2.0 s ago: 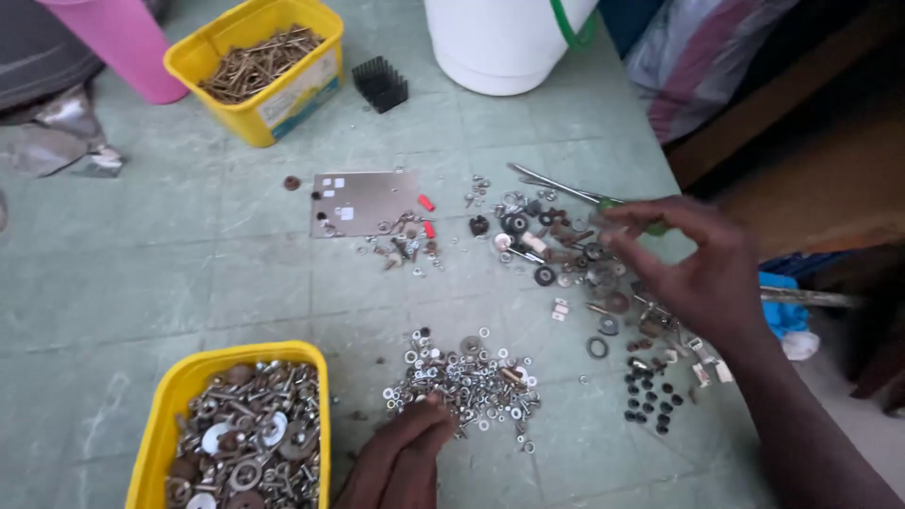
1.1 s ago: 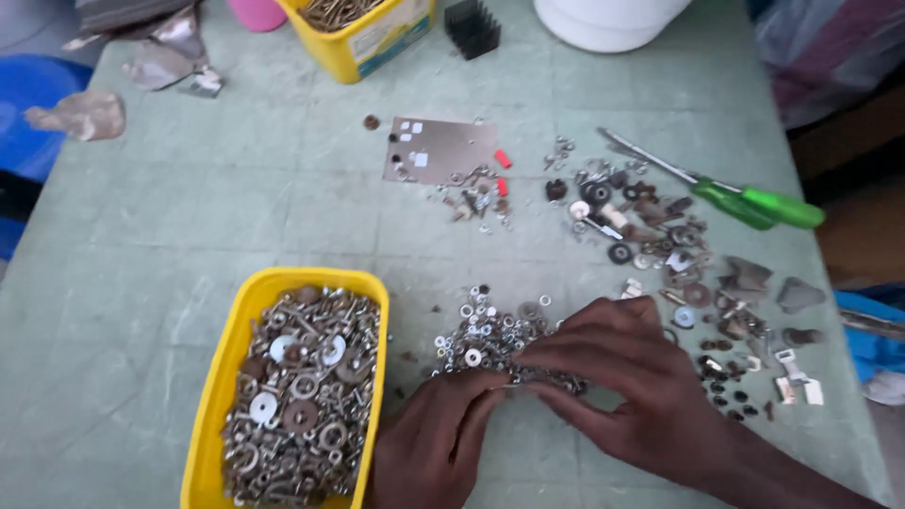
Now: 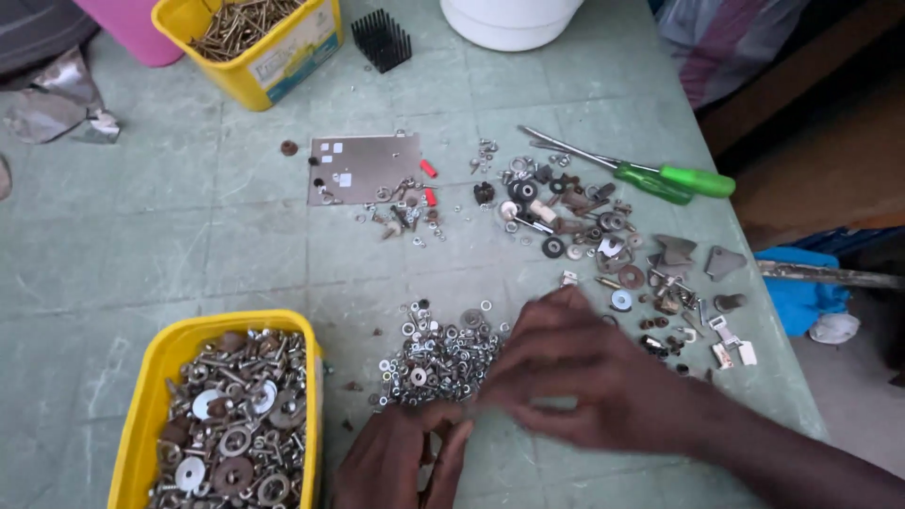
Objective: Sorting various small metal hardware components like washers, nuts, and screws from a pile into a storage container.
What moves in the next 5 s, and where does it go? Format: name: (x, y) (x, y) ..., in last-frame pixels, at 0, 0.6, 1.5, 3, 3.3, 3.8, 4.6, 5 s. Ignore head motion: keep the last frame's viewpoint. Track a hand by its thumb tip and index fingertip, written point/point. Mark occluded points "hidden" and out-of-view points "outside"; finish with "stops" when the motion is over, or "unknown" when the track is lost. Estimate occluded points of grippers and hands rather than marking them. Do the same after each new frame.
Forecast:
brass threaded standoff: (516, 352) (516, 352) (505, 348) (467, 394) (472, 391) (463, 400) (465, 396) (470, 394)
left hand: (462, 423)/(458, 418) (442, 386)/(461, 369) (428, 402)/(450, 394) (460, 400)/(450, 389) (454, 403)/(451, 388) (446, 411)/(450, 401) (447, 406)/(444, 398) (454, 403)/(443, 396)
right hand: (491, 408)/(484, 402) (618, 275)/(590, 272) (500, 361)/(485, 348) (474, 402)/(470, 387) (474, 401)/(469, 387) (471, 403)/(465, 391) (469, 403)/(468, 385) (470, 402)/(470, 384)

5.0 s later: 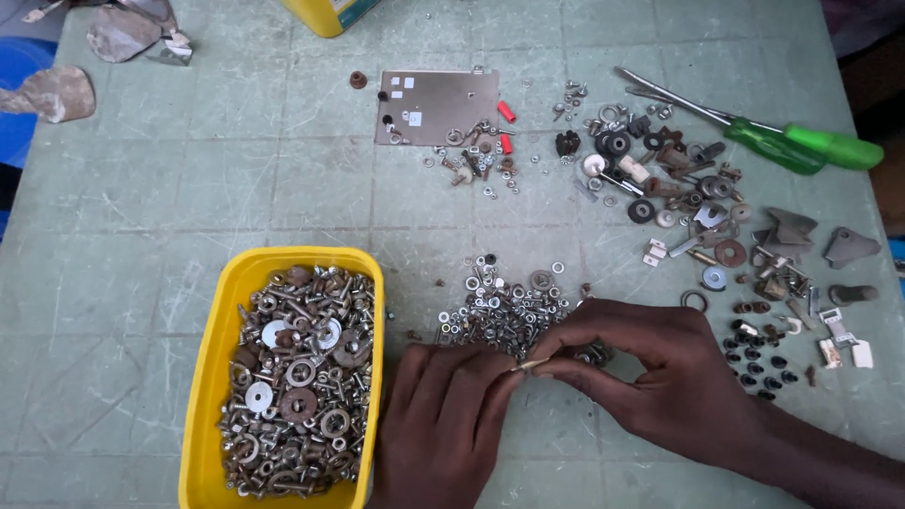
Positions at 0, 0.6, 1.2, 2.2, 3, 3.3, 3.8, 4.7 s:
brass threaded standoff: (533, 363) (531, 364) (535, 359) (546, 340) (561, 349) (573, 351) (563, 364) (582, 373)
left hand: (519, 372)/(506, 363) (521, 373)/(507, 360) (513, 373)/(506, 363) (529, 406)/(513, 401) (324, 102)/(318, 105) outside (494, 439)/(482, 386) (550, 371)/(546, 359)
right hand: (536, 373)/(538, 354) (534, 371)/(538, 355) (538, 364)/(543, 351) (543, 351)/(544, 336) (561, 358)/(562, 346) (569, 363)/(573, 353) (569, 375)/(557, 362) (570, 379)/(575, 363)

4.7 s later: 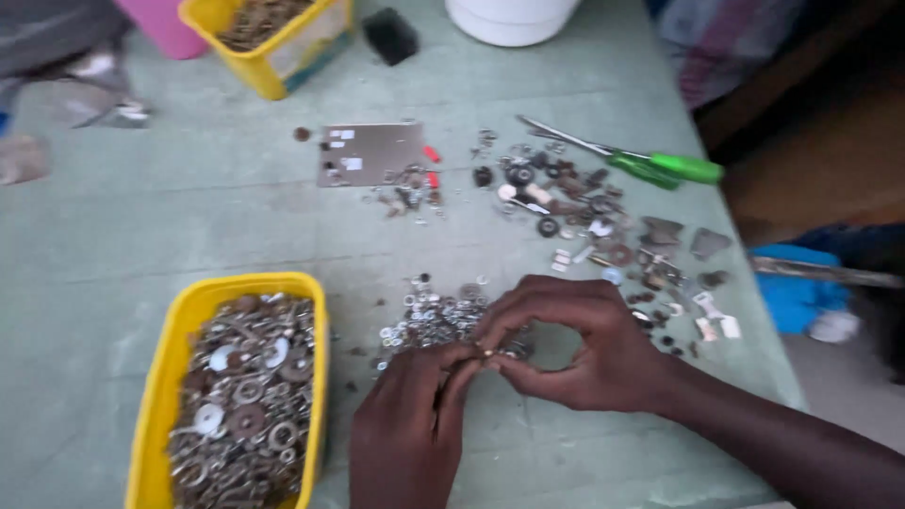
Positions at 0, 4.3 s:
left hand: (474, 363)/(470, 353) (459, 475)/(374, 391)
right hand: (481, 360)/(483, 346) (630, 329)/(581, 289)

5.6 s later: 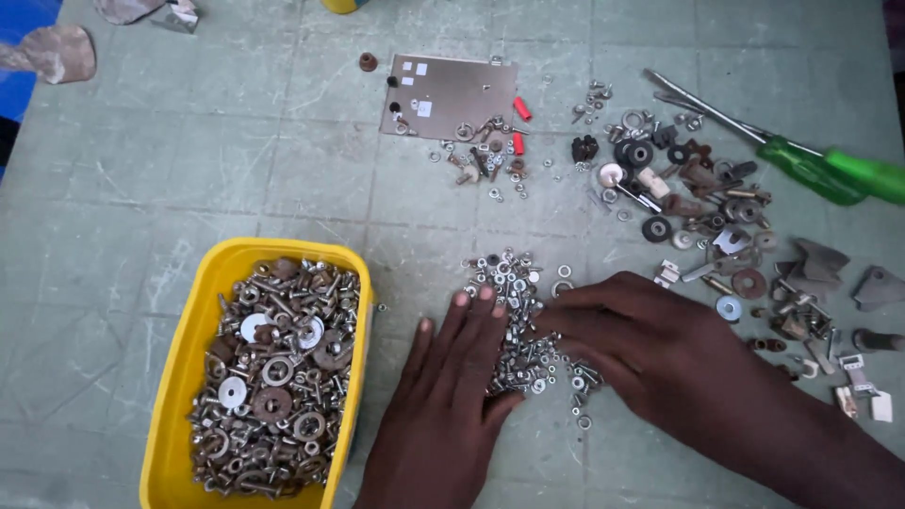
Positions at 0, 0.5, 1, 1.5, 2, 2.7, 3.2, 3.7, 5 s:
left hand: (525, 393)/(499, 313) (475, 369)/(495, 324) (487, 351)/(501, 323) (504, 347)/(498, 323) (519, 351)/(511, 341) (532, 427)/(543, 415) (271, 385)/(294, 360) (520, 467)/(547, 455) (368, 407)/(360, 398)
right hand: (563, 349)/(541, 321) (572, 317)/(545, 298) (583, 305)/(559, 276) (570, 318)/(551, 311) (561, 354)/(553, 346) (567, 394)/(571, 372) (592, 404)/(600, 387) (589, 398)/(593, 393) (579, 400)/(587, 402)

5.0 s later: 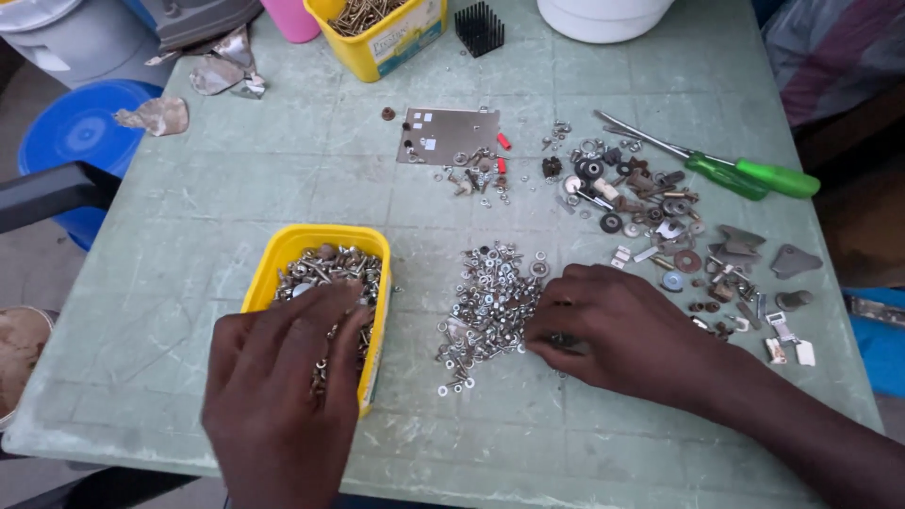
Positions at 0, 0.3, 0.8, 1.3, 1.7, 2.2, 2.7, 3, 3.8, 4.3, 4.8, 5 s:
short silver bolt with nut: hidden hidden hidden hidden hidden hidden hidden hidden hidden (514, 291) (497, 310) (499, 309)
left hand: (362, 307)/(357, 296) (477, 371)/(484, 343) (459, 335)/(463, 331) (445, 332)/(471, 309) (461, 332)/(475, 307) (505, 341)/(499, 324) (325, 325)/(363, 275) (406, 358)/(448, 328) (507, 382)/(518, 357) (510, 369)/(511, 342) (507, 324)/(490, 293) (500, 322)/(490, 303)
right hand: (531, 344)/(536, 345) (521, 366)/(523, 365) (535, 318)/(522, 314) (499, 313)/(484, 292) (496, 312)/(494, 303) (497, 331)/(504, 328) (502, 303)/(497, 285) (496, 302)/(485, 275) (520, 287)/(509, 278) (512, 293)/(508, 285) (506, 305)/(496, 307) (507, 305)/(497, 307)

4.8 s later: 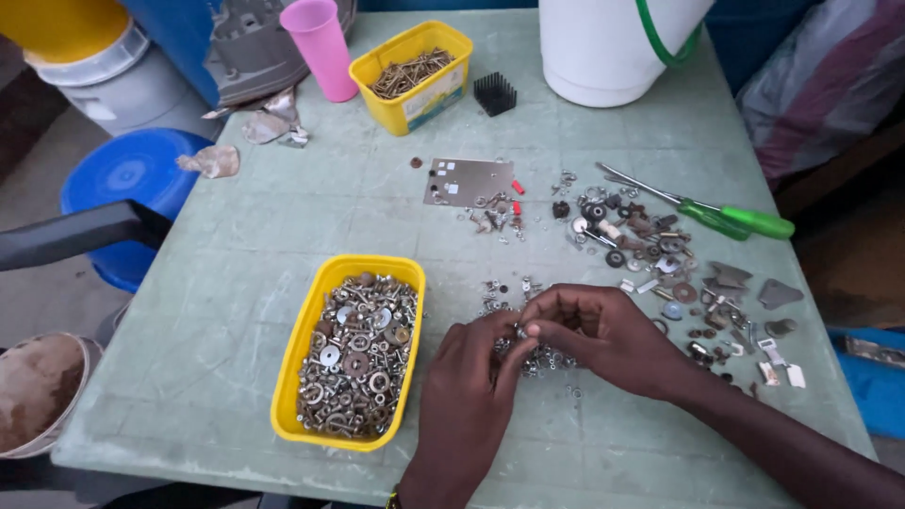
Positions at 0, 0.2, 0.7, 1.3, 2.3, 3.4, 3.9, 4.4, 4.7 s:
left hand: (530, 344)/(515, 317) (525, 342)/(516, 325) (514, 339)/(514, 327) (517, 348)/(519, 338) (369, 334)/(366, 334) (504, 416)/(503, 411) unknown
right hand: (528, 328)/(519, 331) (530, 328)/(519, 331) (529, 337)/(524, 327) (526, 355)/(529, 329) (519, 338)/(511, 321) (440, 322)/(434, 306) (430, 287)/(424, 271) (445, 297)/(433, 282) (480, 371)/(463, 353)

